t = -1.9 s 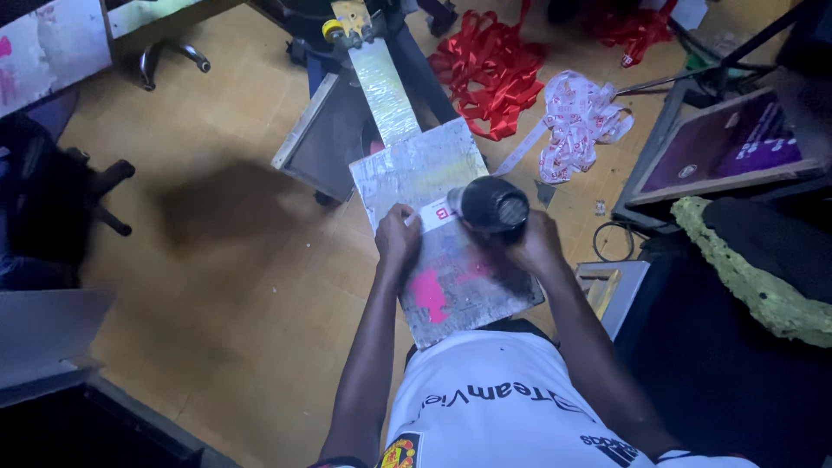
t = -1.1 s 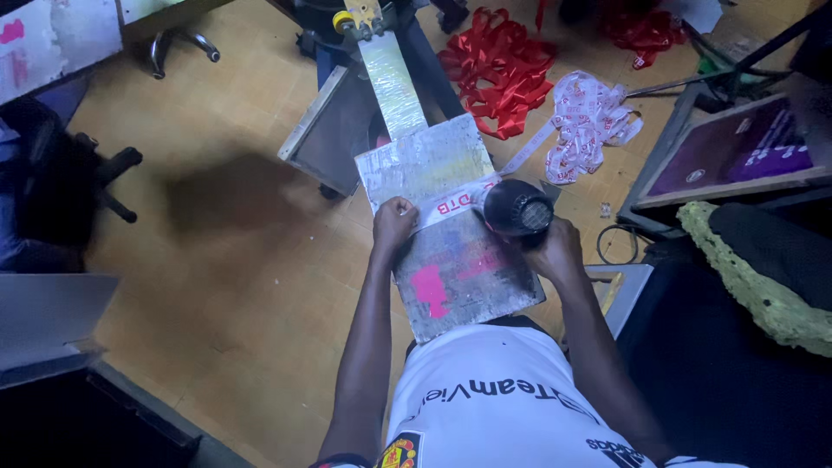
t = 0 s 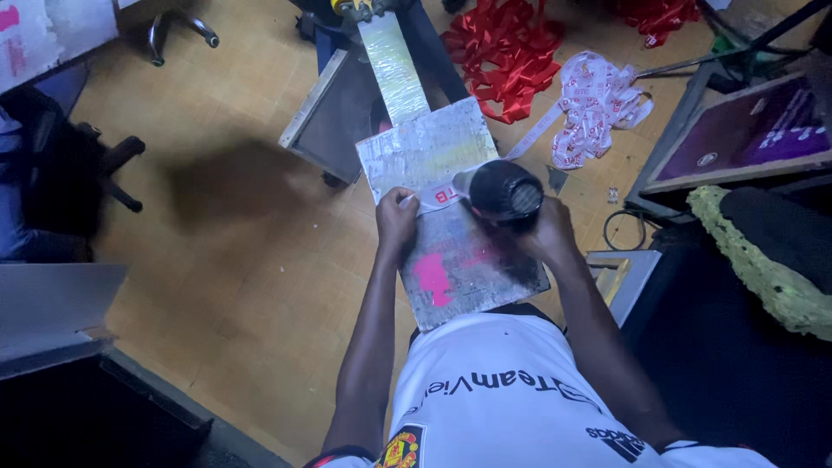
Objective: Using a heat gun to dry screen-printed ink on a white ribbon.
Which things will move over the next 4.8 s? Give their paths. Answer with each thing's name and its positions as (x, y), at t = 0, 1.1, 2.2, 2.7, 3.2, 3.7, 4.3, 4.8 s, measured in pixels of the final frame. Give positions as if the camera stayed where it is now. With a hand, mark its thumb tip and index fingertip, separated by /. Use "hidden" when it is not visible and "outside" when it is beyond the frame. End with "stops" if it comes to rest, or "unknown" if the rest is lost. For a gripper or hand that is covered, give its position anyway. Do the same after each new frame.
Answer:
black hair dryer (heat gun): (502, 192) (516, 194) (523, 185) (534, 182) (503, 198) (482, 206) (483, 209) (510, 199)
white ribbon with red lettering: (442, 196) (451, 192) (461, 191) (462, 190) (446, 197) (449, 187) (449, 186) (452, 197)
left hand: (416, 200)/(416, 198) (425, 194)/(418, 193) (428, 206)/(421, 210) (422, 205)/(422, 209) (421, 209)/(417, 212) (422, 209)/(420, 212) (424, 207)/(412, 199) (415, 229)/(410, 230)
right hand: (504, 224)/(514, 209) (511, 224)/(527, 209) (530, 214)/(537, 205) (536, 213)/(550, 201) (501, 230)/(517, 216) (489, 234)/(496, 219) (487, 238)/(499, 221) (503, 226)/(524, 210)

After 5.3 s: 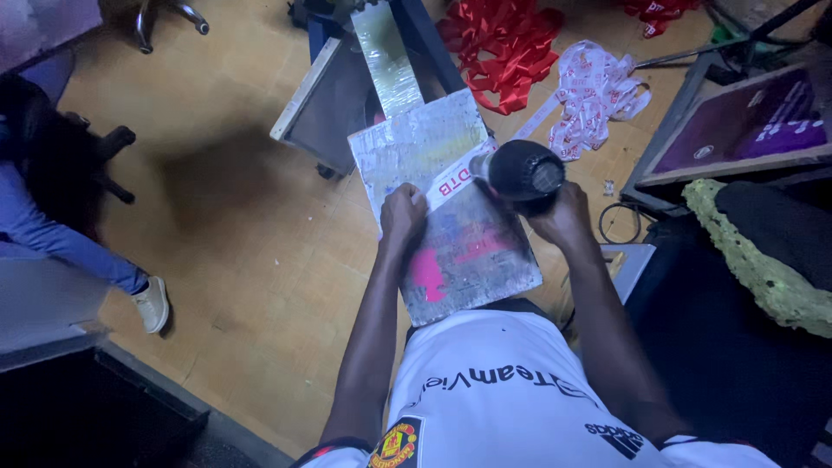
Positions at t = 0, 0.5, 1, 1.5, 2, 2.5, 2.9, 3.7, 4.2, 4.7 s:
black hair dryer (heat gun): (523, 173) (515, 174) (505, 179) (474, 202) (494, 189) (523, 178) (519, 173) (504, 178) (506, 179) (519, 199)
white ribbon with red lettering: (454, 181) (449, 185) (437, 193) (425, 197) (433, 191) (446, 184) (438, 178) (440, 166) (444, 210) (451, 204)
left hand: (421, 198)/(419, 202) (412, 202)/(414, 207) (395, 208)/(396, 212) (390, 209)/(391, 212) (401, 203)/(392, 202) (416, 202)/(414, 204) (399, 217)/(397, 210) (438, 236)/(435, 223) (417, 214)/(420, 215) (420, 214)/(420, 216)
right hand: (516, 204)/(534, 191) (516, 202)/(526, 192) (502, 208)/(513, 193) (476, 232)/(488, 220) (490, 219)/(505, 202) (509, 205)/(528, 189) (502, 205)/(523, 184) (495, 206)/(509, 190) (501, 209)/(516, 194) (507, 230)/(530, 213)

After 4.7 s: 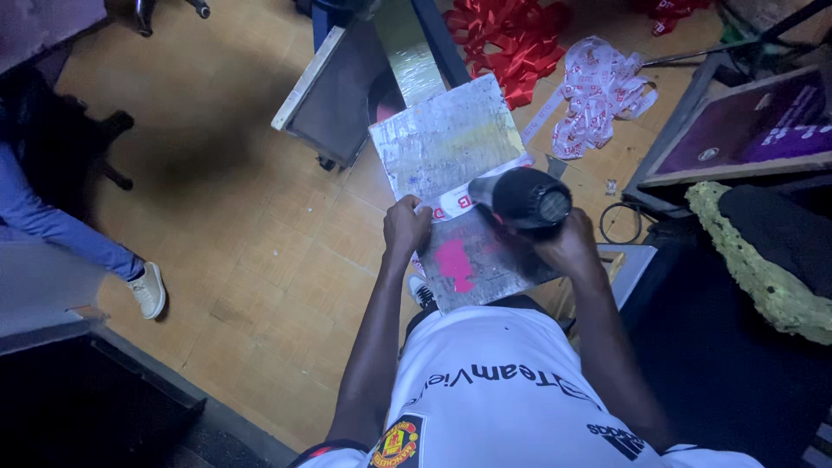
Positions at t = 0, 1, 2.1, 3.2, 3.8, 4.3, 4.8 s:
black hair dryer (heat gun): (526, 199) (501, 210) (513, 180) (535, 165) (540, 163) (506, 183) (484, 195)
white ribbon with red lettering: (456, 202) (439, 201) (454, 182) (467, 180) (472, 173) (451, 188) (438, 188)
left hand: (425, 210)/(424, 212) (406, 211)/(403, 215) (441, 208)/(441, 192) (436, 195)/(432, 199) (446, 183)/(438, 193) (427, 198)/(422, 206) (413, 202)/(408, 207)
right hand: (513, 231)/(537, 213) (500, 239)/(512, 225) (510, 209)/(527, 199) (538, 195)/(547, 187) (539, 195)/(554, 185) (518, 210)/(520, 200) (496, 225)/(500, 210)

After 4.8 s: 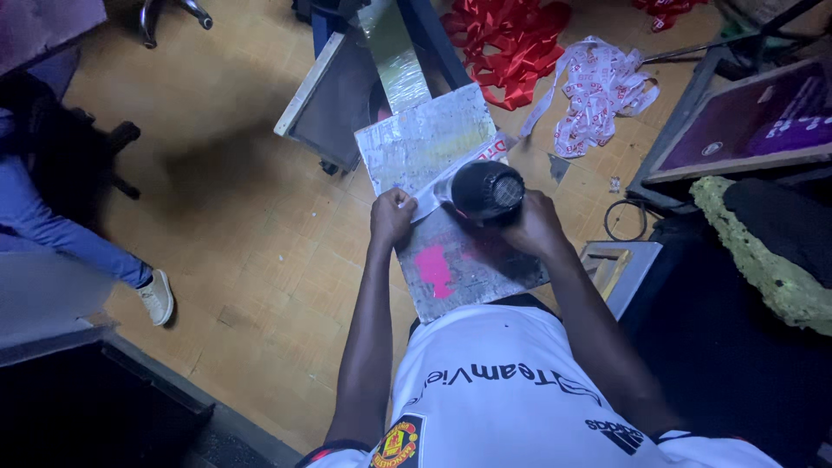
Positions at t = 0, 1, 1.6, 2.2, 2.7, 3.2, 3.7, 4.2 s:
black hair dryer (heat gun): (485, 192) (524, 168) (509, 169) (486, 208) (480, 199) (486, 195) (506, 193) (495, 192)
white ribbon with red lettering: (439, 187) (449, 186) (437, 194) (444, 181) (439, 183) (445, 176) (458, 167) (454, 168)
left hand: (414, 201)/(410, 207) (409, 200)/(408, 208) (373, 239)/(375, 241) (412, 213)/(395, 205) (401, 226)/(392, 220) (416, 205)/(409, 204) (419, 194)/(423, 188) (411, 200)/(415, 185)
right hand: (497, 222)/(501, 206) (530, 201)/(536, 193) (515, 197)/(520, 186) (491, 235)/(500, 224) (484, 227)/(495, 216) (491, 222)/(498, 209) (497, 224)/(515, 203) (490, 218)/(504, 203)

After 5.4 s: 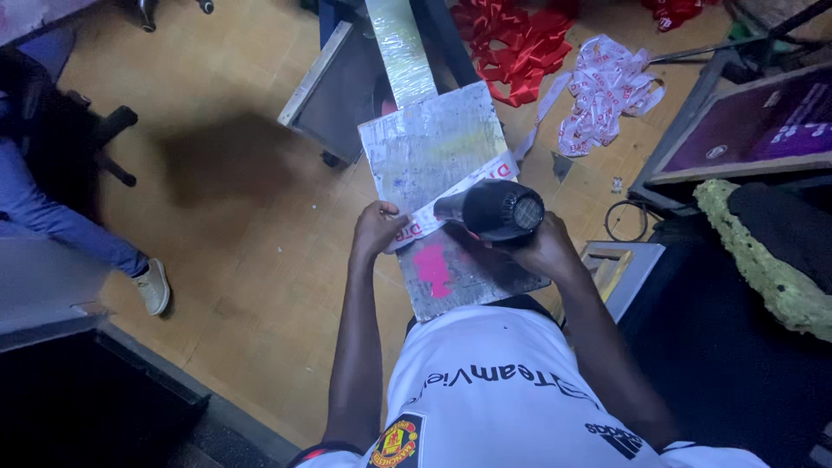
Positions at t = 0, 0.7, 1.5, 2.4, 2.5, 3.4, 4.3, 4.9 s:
black hair dryer (heat gun): (498, 212) (500, 216) (543, 207) (559, 197) (583, 188) (542, 208) (525, 231) (514, 249)
white ribbon with red lettering: (442, 202) (441, 210) (464, 199) (477, 196) (486, 190) (464, 210) (466, 210) (481, 199)
left hand: (404, 222)/(395, 215) (419, 215)/(414, 210) (433, 207)/(430, 211) (471, 192)/(469, 193) (472, 196)/(470, 195) (432, 223)/(428, 216) (436, 226)/(435, 211) (435, 211)/(435, 210)
right hand: (481, 245)/(508, 219) (491, 247)/(505, 233) (533, 240)/(550, 224) (529, 243)/(548, 215) (532, 241)/(551, 215) (531, 240)/(550, 221) (519, 261)/(534, 243) (514, 276)/(522, 260)

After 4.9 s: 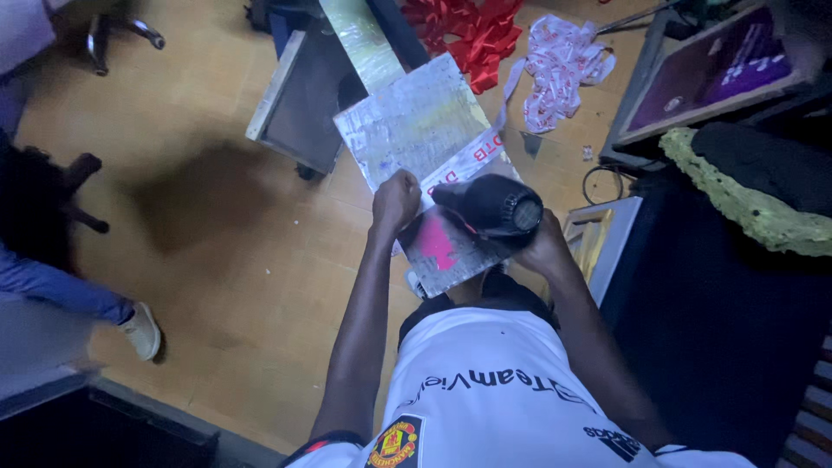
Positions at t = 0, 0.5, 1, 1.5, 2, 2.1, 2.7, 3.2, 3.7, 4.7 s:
black hair dryer (heat gun): (497, 208) (525, 178) (562, 143) (522, 164) (516, 177) (532, 162) (527, 161) (515, 180) (518, 181) (508, 182)
white ribbon with red lettering: (458, 169) (470, 156) (450, 159) (441, 186) (439, 188) (446, 183) (451, 182) (464, 163) (460, 164) (441, 189)
left hand: (414, 189)/(415, 188) (429, 181)/(430, 184) (389, 176)/(388, 159) (406, 214)/(395, 207) (407, 209)/(407, 210) (409, 209)/(407, 208) (428, 192)/(426, 196) (427, 180)/(427, 178) (428, 185)/(424, 189) (402, 212)/(395, 208)
right hand: (501, 234)/(506, 218) (521, 214)/(528, 192) (535, 201)/(544, 173) (506, 200)/(527, 173) (495, 211)/(508, 183) (504, 205)/(519, 176) (514, 200)/(533, 171) (508, 212)/(521, 189) (507, 217)/(526, 190) (503, 218)/(519, 192)

